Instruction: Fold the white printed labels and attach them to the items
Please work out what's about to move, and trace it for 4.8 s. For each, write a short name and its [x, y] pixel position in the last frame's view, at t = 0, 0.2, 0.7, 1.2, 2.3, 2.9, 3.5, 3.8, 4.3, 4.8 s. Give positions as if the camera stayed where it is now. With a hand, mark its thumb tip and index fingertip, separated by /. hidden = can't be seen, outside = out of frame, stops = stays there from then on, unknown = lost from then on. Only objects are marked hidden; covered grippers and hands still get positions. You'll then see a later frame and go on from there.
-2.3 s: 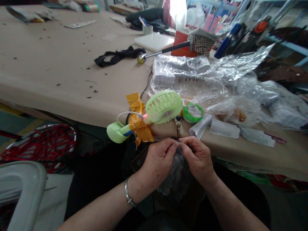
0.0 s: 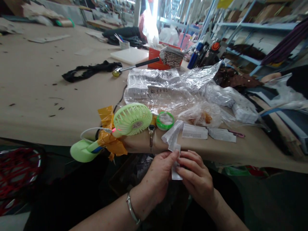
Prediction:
white printed labels: [176, 164] [175, 165] [175, 172] [179, 178] [176, 182] [170, 180] [170, 184] [168, 194] [159, 205] [150, 197]
left hand: [181, 150]/[184, 156] [183, 154]/[183, 158] [181, 161]/[184, 163] [186, 163]/[188, 165] [183, 168]/[186, 171] [177, 168]/[174, 170] [176, 170]/[179, 172] [177, 178]/[182, 188] [170, 190]/[172, 204] [161, 182]/[165, 189]
right hand: [182, 174]/[175, 174] [186, 168]/[181, 159] [192, 149]/[188, 146] [183, 180]/[178, 183] [225, 153]/[223, 152] [176, 192]/[170, 198] [182, 189]/[179, 179] [174, 174]/[176, 176] [170, 199]/[159, 182] [157, 186]/[152, 167]

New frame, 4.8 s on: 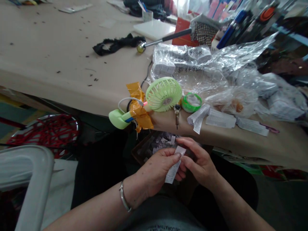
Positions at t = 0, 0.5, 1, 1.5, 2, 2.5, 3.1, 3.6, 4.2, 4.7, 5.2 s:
white printed labels: [175, 165] [171, 158] [172, 142] [175, 133] [176, 132] [176, 129] hidden hidden hidden hidden hidden
left hand: [185, 155]/[188, 162] [179, 148]/[180, 155] [176, 144]/[179, 150] [174, 133]/[178, 136] [175, 130]/[178, 134] [174, 129]/[177, 134] [164, 141]/[166, 136] [171, 148]/[174, 150] [203, 131]/[208, 135] [206, 130]/[208, 132] [207, 130]/[206, 137]
right hand: [181, 157]/[177, 142] [180, 147]/[177, 141] [175, 141]/[177, 144] [177, 134]/[177, 135] [178, 132]/[177, 133] [178, 131]/[177, 132] [199, 111]/[196, 102] [198, 133]/[199, 125] [204, 148]/[198, 145] [202, 145]/[197, 141] [208, 129]/[198, 125]

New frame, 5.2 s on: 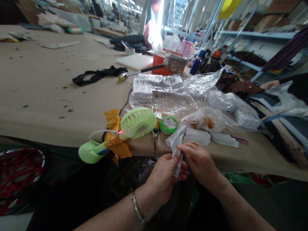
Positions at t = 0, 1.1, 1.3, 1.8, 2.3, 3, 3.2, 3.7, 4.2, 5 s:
white printed labels: [178, 162] [179, 176] [178, 177] [175, 178] [178, 180] [174, 181] [175, 181] [178, 183] [172, 181] [171, 185]
left hand: [184, 153]/[185, 160] [183, 173]/[185, 179] [183, 174]/[184, 177] [182, 170]/[182, 172] [185, 172]/[189, 173] [182, 169]/[183, 172] [181, 171]/[182, 172] [183, 171]/[185, 175] [180, 172]/[180, 173] [177, 173]/[180, 178]
right hand: [185, 152]/[176, 149] [183, 128]/[179, 126] [191, 129]/[189, 129] [193, 154]/[189, 146] [195, 173]/[188, 173] [204, 166]/[206, 152] [215, 155]/[222, 141] [223, 169]/[221, 167] [178, 192]/[172, 194] [184, 178]/[182, 171]

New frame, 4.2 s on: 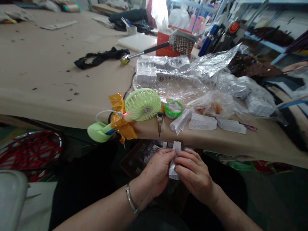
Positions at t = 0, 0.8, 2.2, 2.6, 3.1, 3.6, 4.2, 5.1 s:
white printed labels: [175, 160] [174, 164] [163, 186] [159, 177] [155, 173] [153, 164] [158, 143] [160, 139]
left hand: [183, 153]/[183, 154] [180, 154]/[183, 158] [174, 177]/[176, 186] [170, 167]/[170, 177] [165, 162]/[166, 169] [162, 155]/[163, 164] [158, 145]/[162, 147] [157, 139]/[161, 144]
right hand: [181, 170]/[175, 172] [187, 158]/[185, 152] [174, 182]/[165, 171] [166, 169]/[161, 155] [165, 162]/[160, 149] [160, 151]/[161, 153] [161, 143]/[162, 147] [162, 140]/[162, 143]

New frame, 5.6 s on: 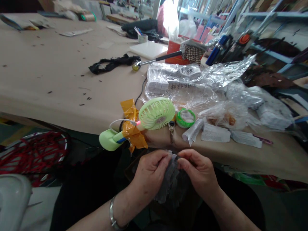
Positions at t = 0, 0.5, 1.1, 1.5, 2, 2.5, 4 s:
white printed labels: hidden [193, 138] [195, 161] [190, 170] [198, 175] [193, 177] [205, 208]
left hand: [170, 158]/[174, 163] [169, 167]/[172, 167] [201, 156]/[201, 159] [196, 161]/[197, 164] [207, 165]/[208, 166] [201, 165]/[202, 167] [218, 197]/[214, 197]
right hand: [181, 158]/[179, 158] [196, 147]/[193, 141] [204, 173]/[199, 168] [210, 149]/[209, 142] [203, 182]/[197, 183] [221, 169]/[223, 155] [208, 216]/[199, 215]

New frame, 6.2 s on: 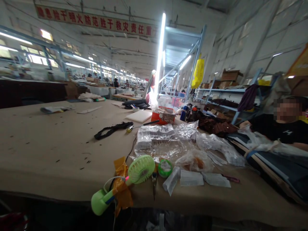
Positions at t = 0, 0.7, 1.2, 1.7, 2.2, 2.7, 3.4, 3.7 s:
white printed labels: hidden hidden outside outside outside outside [157, 206] [156, 205]
left hand: [116, 181]/[113, 188] [112, 185]/[109, 186] outside outside outside [160, 229]/outside [155, 209]/[160, 213] [155, 206]/[159, 213]

